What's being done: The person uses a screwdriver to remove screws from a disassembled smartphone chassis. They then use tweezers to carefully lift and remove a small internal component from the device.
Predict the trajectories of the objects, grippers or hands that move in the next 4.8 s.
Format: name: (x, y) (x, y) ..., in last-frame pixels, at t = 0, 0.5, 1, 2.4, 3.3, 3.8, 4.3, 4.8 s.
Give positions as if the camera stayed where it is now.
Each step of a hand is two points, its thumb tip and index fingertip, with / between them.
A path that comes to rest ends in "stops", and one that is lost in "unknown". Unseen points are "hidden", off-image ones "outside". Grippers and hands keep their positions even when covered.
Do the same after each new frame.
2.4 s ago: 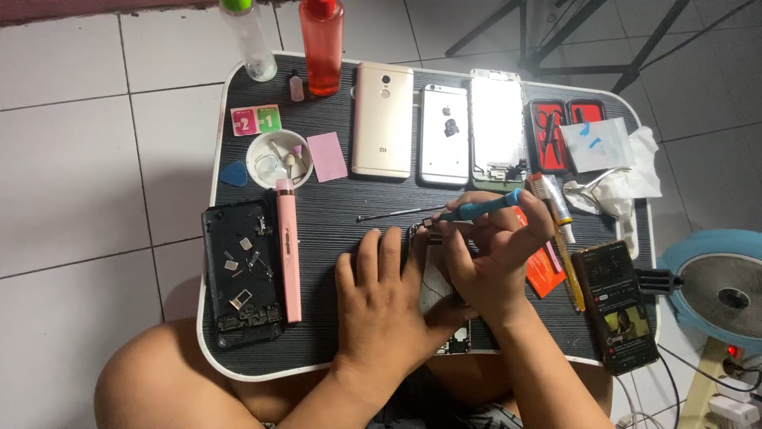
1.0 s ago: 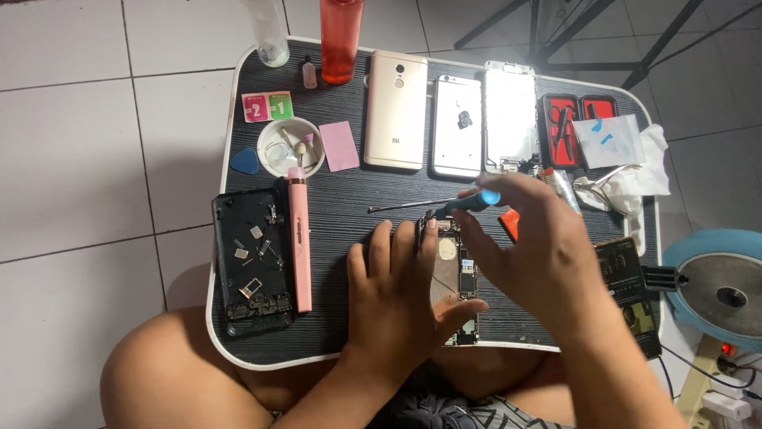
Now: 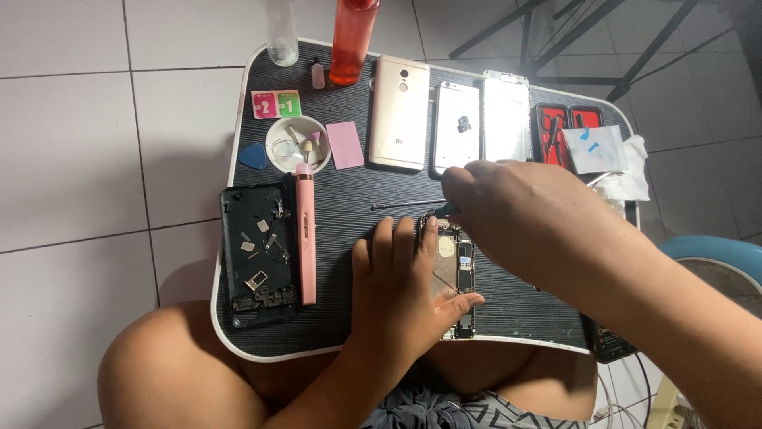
blue precision screwdriver: (448, 209) hidden hidden (455, 204) (484, 197) (561, 233) (528, 216) (502, 227)
left hand: (478, 302)/(430, 222) (480, 301)/(431, 226) (482, 301)/(433, 222) (479, 300)/(432, 219) (489, 297)/(437, 221) (487, 302)/(438, 227) (499, 317)/(443, 225) (474, 299)/(443, 237)
right hand: (477, 207)/(481, 211) (443, 217)/(497, 218) (453, 207)/(480, 212) (474, 213)/(491, 197) (513, 190)/(528, 197) (558, 247)/(577, 239) (540, 222)/(566, 193) (478, 230)/(535, 225)

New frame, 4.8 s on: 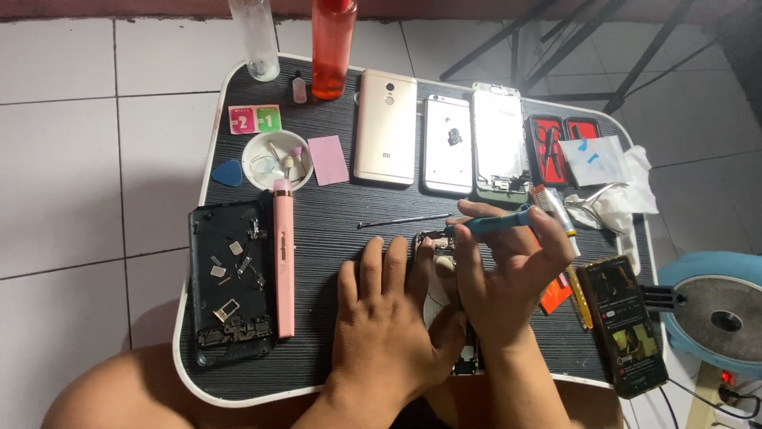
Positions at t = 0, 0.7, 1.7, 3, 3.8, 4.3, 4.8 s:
blue precision screwdriver: (488, 225) (483, 230) (476, 228) (469, 228) stops
right hand: (463, 231)/(524, 218) (452, 238)/(513, 228) (449, 242)/(497, 232) (461, 242)/(500, 225) (462, 246)/(499, 230) (463, 242)/(492, 230) (471, 247)/(502, 225)

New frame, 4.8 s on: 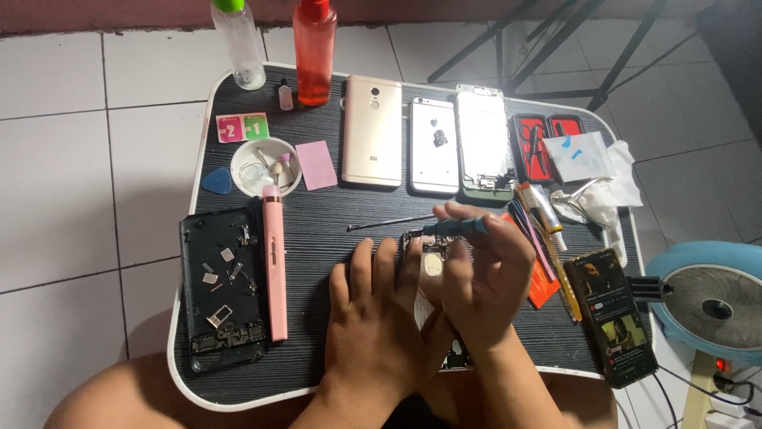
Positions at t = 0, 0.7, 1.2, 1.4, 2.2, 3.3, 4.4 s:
blue precision screwdriver: (454, 228) (461, 227) (466, 228) (501, 219) (521, 250) (516, 252) (527, 248)
left hand: (452, 307)/(415, 244) (456, 305)/(414, 243) (457, 308)/(417, 244) (451, 313)/(415, 255) (452, 276)/(448, 257) (455, 275)/(444, 272) (455, 275)/(448, 261)
right hand: (461, 247)/(489, 225) (450, 237)/(493, 225) (461, 237)/(510, 228) (501, 227)/(561, 208) (534, 257)/(580, 230) (527, 260)/(578, 233) (541, 253)/(588, 229)

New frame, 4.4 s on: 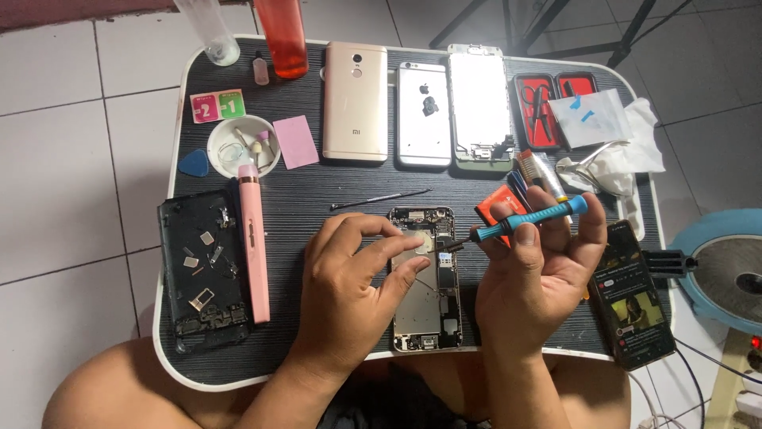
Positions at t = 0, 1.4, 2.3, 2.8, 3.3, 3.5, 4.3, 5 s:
blue precision screwdriver: (514, 224) (507, 227) (527, 194) (486, 187) (482, 186) (480, 185) (466, 185) (457, 190)
left hand: (427, 256)/(419, 240) (428, 256)/(419, 252) (442, 273)/(424, 233) (444, 292)/(427, 218) (442, 288)/(428, 219) (445, 288)/(430, 217) (442, 286)/(427, 218) (442, 287)/(421, 219)
right hand: (529, 229)/(586, 200) (521, 233)/(579, 201) (523, 207)/(589, 183) (493, 190)/(536, 171) (482, 191)/(527, 170) (483, 191)/(527, 169) (450, 194)/(468, 171) (460, 203)/(497, 187)

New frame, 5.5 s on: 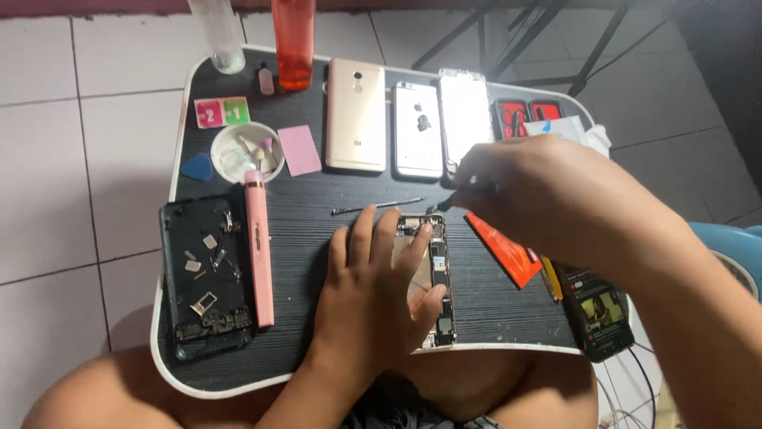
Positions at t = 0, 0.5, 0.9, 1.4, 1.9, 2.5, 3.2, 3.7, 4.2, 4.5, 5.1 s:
blue precision screwdriver: (467, 193) (561, 225) (549, 222) (563, 217) (572, 252) (503, 267) (498, 264) (517, 231) (481, 200) (476, 200) (467, 209)
left hand: (439, 291)/(427, 228) (442, 218)/(428, 179) (432, 183)/(436, 148) (440, 181)/(442, 150) (453, 260)/(439, 252) (414, 269)/(409, 271) (414, 268)/(408, 268) (427, 274)/(394, 243) (458, 309)/(403, 227) (453, 306)/(400, 226) (428, 293)/(394, 228)
right hand: (506, 189)/(491, 202) (580, 226)/(567, 206) (527, 236)/(613, 190) (542, 231)/(616, 195) (533, 264)/(646, 243) (468, 271)/(567, 262) (465, 268)/(555, 254) (483, 237)/(575, 222) (462, 210)/(526, 185) (461, 208)/(523, 182) (450, 219)/(508, 192)

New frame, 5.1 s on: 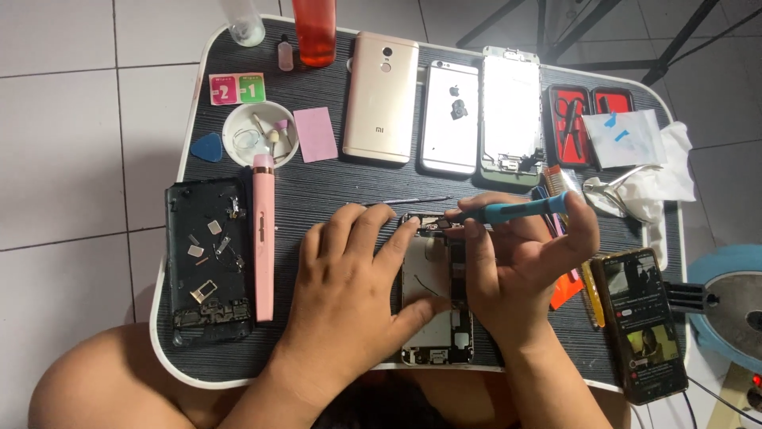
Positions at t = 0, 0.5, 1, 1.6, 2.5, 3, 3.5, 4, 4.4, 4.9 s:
blue precision screwdriver: (498, 213) (492, 210) (484, 213) (466, 205) (576, 218) (631, 224) (641, 230) (625, 229) (629, 230) (632, 237)
left hand: (443, 303)/(411, 225) (437, 297)/(410, 219) (439, 299)/(409, 220) (429, 298)/(402, 223) (477, 240)/(465, 212) (459, 155)/(466, 145) (439, 171)/(444, 139) (448, 177)/(443, 141) (448, 182)/(449, 146) (499, 225)/(494, 212)
right hand: (477, 222)/(552, 199) (476, 222)/(534, 205) (470, 224)/(524, 209) (456, 223)/(496, 202) (555, 221)/(658, 210) (591, 225)/(732, 230) (584, 233)/outside (577, 232)/(749, 225) (580, 234)/(752, 228) (586, 241)/(731, 230)

